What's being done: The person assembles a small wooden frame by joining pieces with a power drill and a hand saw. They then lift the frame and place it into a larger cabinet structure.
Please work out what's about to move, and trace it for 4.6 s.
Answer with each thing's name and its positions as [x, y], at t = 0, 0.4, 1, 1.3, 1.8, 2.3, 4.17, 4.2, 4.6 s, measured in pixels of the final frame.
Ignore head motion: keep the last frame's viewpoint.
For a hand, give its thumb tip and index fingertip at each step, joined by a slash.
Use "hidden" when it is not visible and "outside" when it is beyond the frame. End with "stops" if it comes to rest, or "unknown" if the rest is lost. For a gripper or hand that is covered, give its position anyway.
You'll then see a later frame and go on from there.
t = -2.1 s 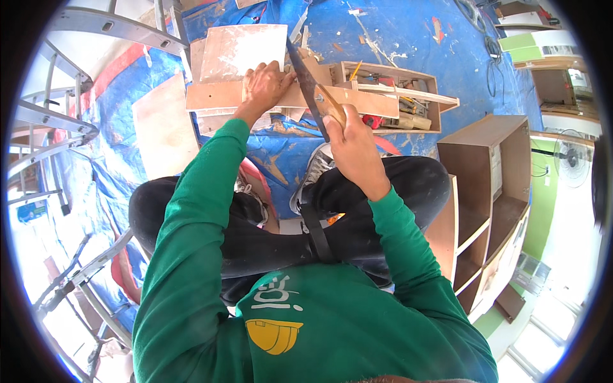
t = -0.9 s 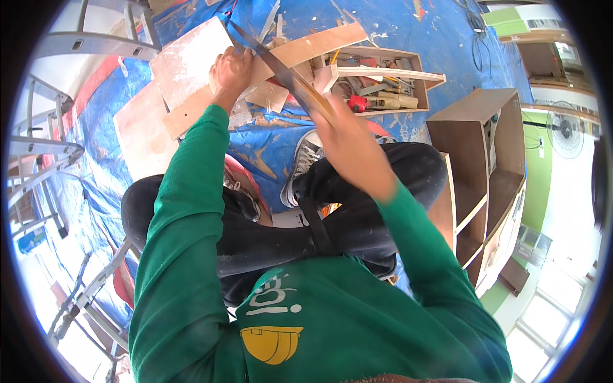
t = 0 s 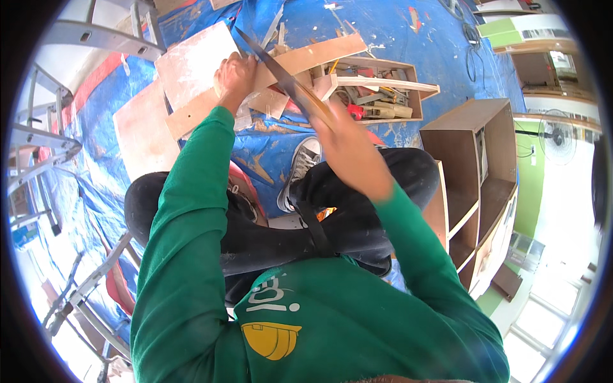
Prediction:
hand saw with wooden handle: [287, 82] [270, 51] [270, 50] [315, 120] [290, 88] [273, 55] [287, 79] [295, 93] [271, 50]
right hand: [318, 124]/[322, 112] [289, 77]/[298, 71] [288, 76]/[298, 68] [363, 184]/[367, 165] [321, 131]/[327, 115] [294, 87]/[307, 78] [312, 115]/[320, 105] [329, 138]/[334, 123] [289, 83]/[301, 77]

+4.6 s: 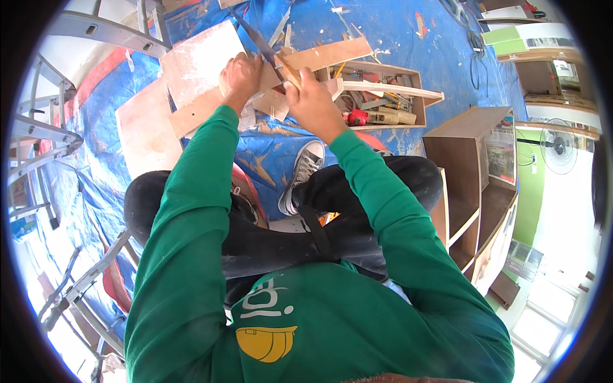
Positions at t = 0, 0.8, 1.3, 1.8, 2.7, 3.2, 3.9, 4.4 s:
hand saw with wooden handle: [268, 53] [288, 92] [263, 55] [268, 58] [304, 115] [270, 65] [252, 56] [263, 77]
small wooden frame with white-stained panel: [201, 71] [196, 77] [200, 72] [201, 72] [193, 80] [206, 75] [192, 74] [188, 78]
plain plywood strip: [329, 54] [317, 53] [326, 53] [325, 55] [314, 54] [333, 71] [322, 53] [315, 57]
left hand: [259, 55]/[247, 66] [252, 59]/[241, 69] [260, 57]/[248, 65] [257, 56]/[247, 65] [250, 59]/[241, 69] [266, 65]/[256, 68] [246, 55]/[234, 66] [231, 62]/[219, 47]
right hand: [287, 85]/[299, 80] [322, 131]/[329, 120] [286, 83]/[297, 76] [292, 84]/[301, 76] [348, 165]/[352, 149] [288, 97]/[300, 90] [273, 66]/[273, 54] [282, 104]/[283, 78]

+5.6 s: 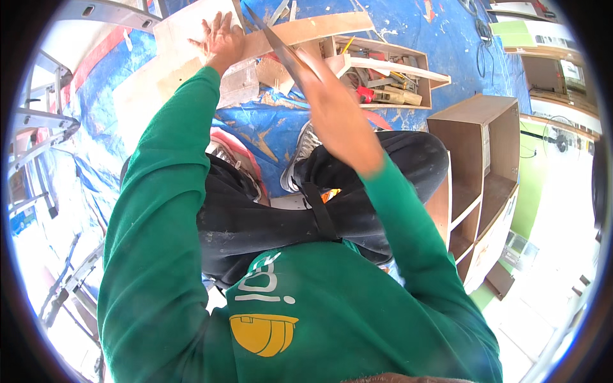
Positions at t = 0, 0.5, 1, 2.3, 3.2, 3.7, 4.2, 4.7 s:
hand saw with wooden handle: [284, 56] [269, 28] [256, 22] [269, 33] [305, 95] [287, 55] [285, 48] [287, 64]
small wooden frame with white-stained panel: [193, 43] [195, 41] [189, 47] [201, 46] [205, 49] [206, 43] [209, 46] [204, 51]
plain plywood strip: [324, 26] [331, 26] [333, 28] [343, 46] [334, 45] [338, 44] [341, 44] [336, 46]
left hand: [235, 28]/[228, 12] [240, 26]/[234, 9] [242, 27]/[234, 11] [255, 28]/[232, 15] [244, 29]/[225, 17] stops
right hand: [308, 83]/[302, 61] [293, 46]/[291, 33] [287, 38]/[282, 24] [291, 51]/[293, 36] [339, 148]/[337, 115] [312, 83]/[312, 61] [305, 71]/[305, 54] [313, 85]/[309, 70]

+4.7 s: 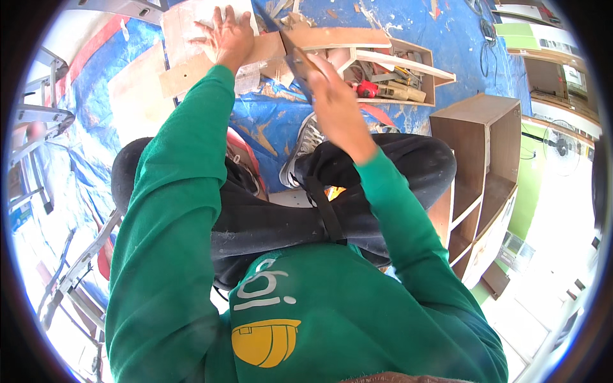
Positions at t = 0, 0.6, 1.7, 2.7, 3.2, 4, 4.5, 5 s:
hand saw with wooden handle: [290, 53] [495, 114] [426, 75] stops
small wooden frame with white-stained panel: [201, 38] [211, 48] stops
plain plywood strip: [338, 37] [327, 37] outside [202, 28] [200, 33] [203, 30] [194, 33] [204, 24]
left hand: [246, 15]/[227, 3] [299, 10]/outside [214, 18]/outside [156, 68]/[152, 79] [157, 68]/[158, 63] [154, 64]/[160, 61] [153, 70]/[159, 67] [190, 51]/[163, 29]
right hand: [316, 75]/[312, 60] [499, 188]/[493, 163] [422, 15]/[429, 5] [264, 17]/[278, 7] outside [248, 2]/[249, 7] outside/[242, 2] [241, 2]/[243, 2]

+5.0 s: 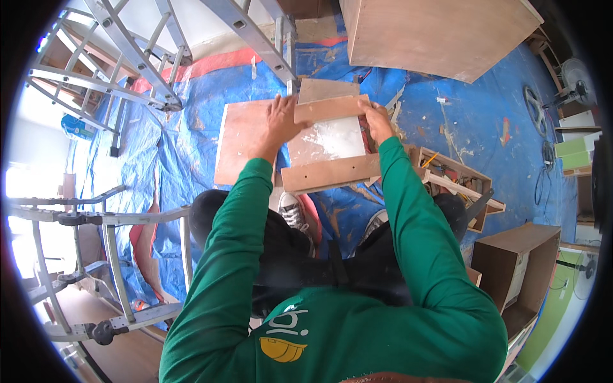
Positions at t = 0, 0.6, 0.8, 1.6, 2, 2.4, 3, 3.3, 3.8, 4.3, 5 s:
left hand: [308, 124]/[295, 94] [311, 132]/[298, 104] [342, 127]/[326, 95] [345, 120]/[334, 99] [320, 87]/[300, 71] [281, 47]/[264, 35] [386, 132]/[386, 117] [395, 154]/[398, 137] [392, 200]/[401, 177] [440, 299]/[463, 295] [350, 126]/[361, 124]
right hand: [358, 100]/[359, 100] [358, 106]/[359, 104] [359, 102]/[359, 102] [366, 101]/[365, 102] [416, 62]/[431, 68] [485, 214]/[495, 206] [402, 332]/[398, 330] [405, 320]/[409, 317] [408, 325]/[409, 326] [453, 296]/[447, 295] [482, 177]/[474, 172]

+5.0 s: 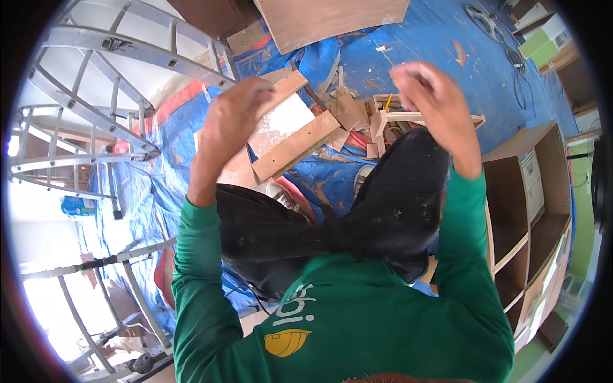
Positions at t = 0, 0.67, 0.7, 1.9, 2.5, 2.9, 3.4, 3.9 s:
left hand: [261, 95]/[270, 89] [238, 110]/[239, 108] [239, 109]/[240, 107] stops
right hand: [399, 77]/[397, 80] [356, 123]/[363, 110] [356, 122]/[363, 109] [360, 122]/[368, 113] stops

